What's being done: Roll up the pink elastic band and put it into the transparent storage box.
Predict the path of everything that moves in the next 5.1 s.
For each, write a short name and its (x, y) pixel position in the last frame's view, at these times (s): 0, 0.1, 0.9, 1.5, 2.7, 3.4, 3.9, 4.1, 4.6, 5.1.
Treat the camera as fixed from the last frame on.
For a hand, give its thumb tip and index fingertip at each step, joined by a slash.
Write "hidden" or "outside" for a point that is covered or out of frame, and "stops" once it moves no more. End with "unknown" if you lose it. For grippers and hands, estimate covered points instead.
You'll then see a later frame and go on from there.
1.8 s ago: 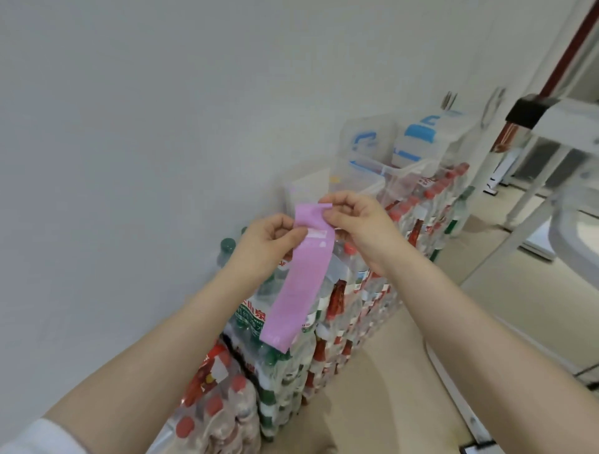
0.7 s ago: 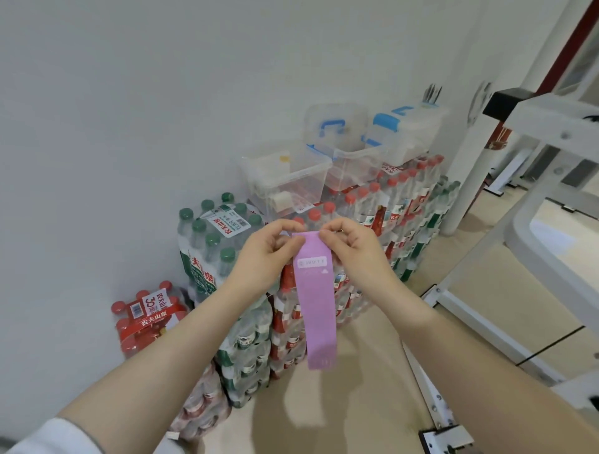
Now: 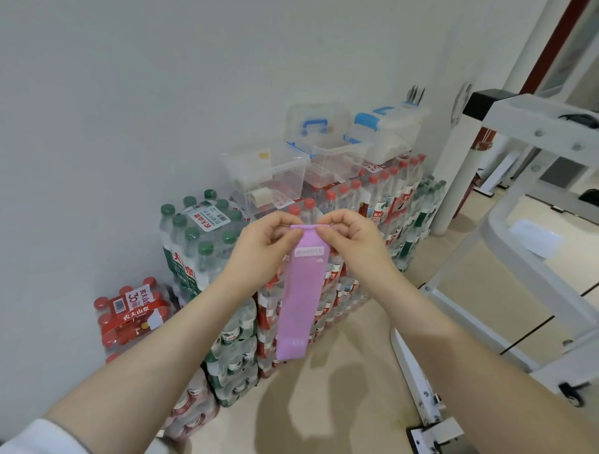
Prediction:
pink elastic band: (302, 290) (314, 301) (311, 293) (312, 273) (313, 283) (318, 280) (319, 290) (326, 280) (317, 281) (325, 271)
left hand: (301, 228)/(306, 227) (302, 228)/(309, 229) (306, 230)/(314, 227) (308, 234)/(313, 224) (312, 236)/(312, 228) (317, 242)/(315, 231) (322, 242)/(317, 234) (322, 240)/(318, 230) (315, 235)/(315, 235) (319, 228)/(320, 241)
right hand: (316, 227)/(315, 227) (321, 229)/(319, 230) (329, 227)/(329, 223) (327, 235)/(326, 221) (327, 242)/(325, 239) (325, 241)/(327, 238) (320, 237)/(319, 241) (324, 238)/(323, 236) (319, 237)/(317, 236) (327, 236)/(325, 230)

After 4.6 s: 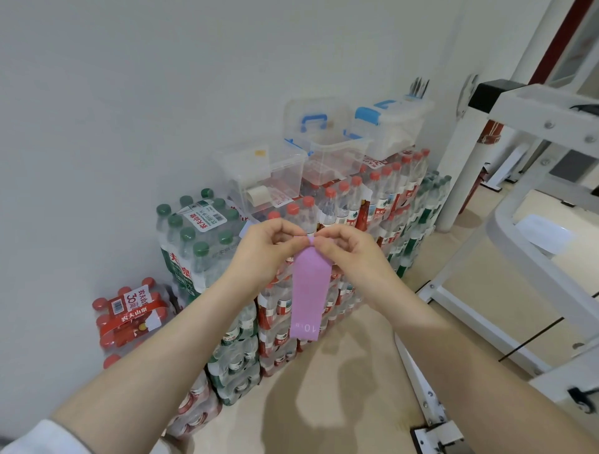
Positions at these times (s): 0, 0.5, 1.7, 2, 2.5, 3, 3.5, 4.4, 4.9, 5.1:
pink elastic band: (310, 286) (319, 274) (329, 269) (337, 274) (340, 283) (335, 265) (329, 271) (333, 269) (334, 268) (338, 266)
left hand: (308, 237)/(308, 238) (312, 230)/(314, 243) (321, 250)/(320, 240) (330, 282)/(354, 224) (334, 283)/(347, 241) (329, 246)/(330, 245) (319, 246)/(317, 239) (321, 260)/(327, 242) (327, 251)/(333, 246) (328, 257)/(333, 245)
right hand: (312, 239)/(311, 238) (321, 238)/(318, 232) (329, 236)/(325, 234) (332, 250)/(326, 227) (328, 252)/(324, 251) (341, 231)/(329, 236) (333, 235)/(329, 236) (333, 252)/(331, 243) (338, 245)/(331, 243) (337, 251)/(333, 245)

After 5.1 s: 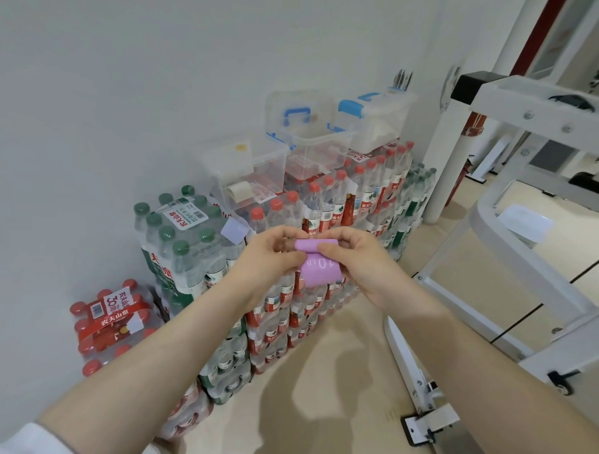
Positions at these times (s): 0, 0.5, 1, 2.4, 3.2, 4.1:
pink elastic band: (318, 261) (316, 253) (322, 254) (329, 103) (354, 140) (354, 140)
clear box lid with blue handle: (299, 116) (299, 116) (299, 116) (299, 116) (299, 116) (297, 98)
left hand: (307, 252)/(312, 239) (311, 248)/(311, 243) (311, 248)/(316, 253) (318, 143)/(300, 147) (330, 135)/(314, 136) (337, 133)/(318, 143)
right hand: (317, 246)/(313, 240) (318, 240)/(311, 240) (317, 258)/(313, 242) (329, 108)/(324, 105) (301, 129)/(296, 131) (308, 77)/(299, 71)

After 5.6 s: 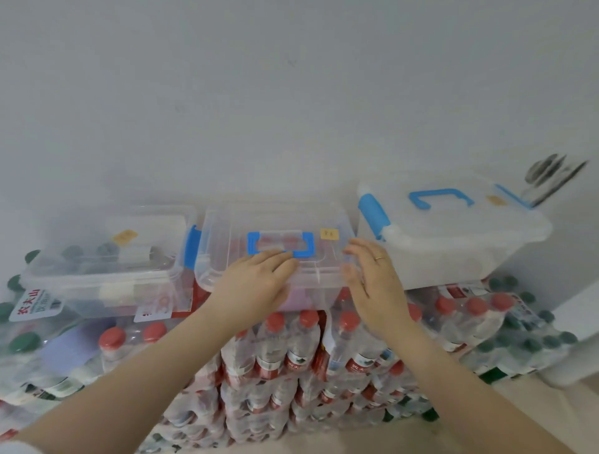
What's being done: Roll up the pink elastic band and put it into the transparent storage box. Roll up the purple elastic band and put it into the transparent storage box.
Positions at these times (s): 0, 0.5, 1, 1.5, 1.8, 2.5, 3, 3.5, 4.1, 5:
clear box lid with blue handle: (278, 242) (278, 247) (284, 243) (290, 243) (290, 241) (283, 231) (283, 229) (281, 226) (258, 233) (258, 233)
left hand: (283, 286)/(289, 268) (285, 299)/(288, 284) (290, 306)/(296, 275) (203, 285)/(201, 295) (222, 267)/(199, 260) (214, 253)/(200, 227) (219, 230)/(213, 216) (238, 243)/(244, 232) (309, 232)/(319, 220) (383, 190)/(371, 172)
right hand: (338, 258)/(339, 247) (337, 253)/(350, 233) (318, 266)/(312, 248) (268, 297)/(265, 275) (268, 299)/(266, 272) (299, 273)/(305, 251) (298, 261)/(302, 249) (299, 261)/(297, 243) (367, 249)/(372, 223) (510, 189)/(500, 200)

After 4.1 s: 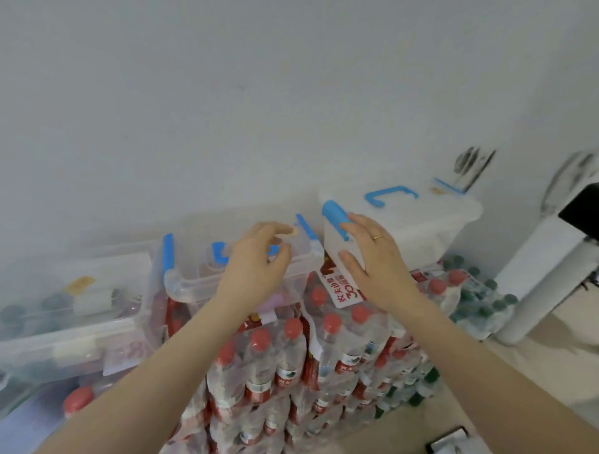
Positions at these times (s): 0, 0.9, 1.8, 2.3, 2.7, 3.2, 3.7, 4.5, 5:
frosted white box lid with blue handle: (398, 203) (396, 210) (411, 201) (413, 178) (425, 158) (373, 198) (388, 189) stops
left hand: (285, 243)/(292, 230) (343, 194)/(329, 179) (351, 192)/(337, 181) (389, 203)/(349, 194) (398, 244)/(373, 240) (400, 253)/(379, 245) (323, 190)/(301, 191) outside outside
right hand: (341, 250)/(340, 226) (445, 179)/(439, 190) (406, 227)/(394, 218) (410, 189)/(400, 182) (412, 139)/(396, 129) (351, 165)/(333, 159) (289, 146)/(278, 152) outside outside

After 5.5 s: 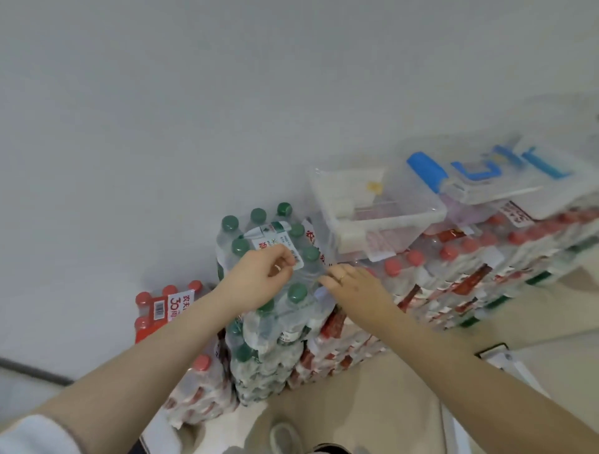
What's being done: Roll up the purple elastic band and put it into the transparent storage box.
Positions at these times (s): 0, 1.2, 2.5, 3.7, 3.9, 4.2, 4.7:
purple elastic band: (323, 292) (266, 368) outside outside outside outside outside
left hand: (290, 265)/(295, 264) (257, 341)/(264, 322) (266, 365)/(273, 365) (277, 394)/(285, 416) (272, 403)/(284, 408) (264, 393)/(272, 403) outside/(279, 450)
right hand: (347, 316)/(329, 300) (291, 316)/(281, 322) (279, 384)/(275, 387) (301, 413)/(291, 410) (303, 414)/(290, 417) (286, 412)/(290, 399) (302, 427)/(299, 417)

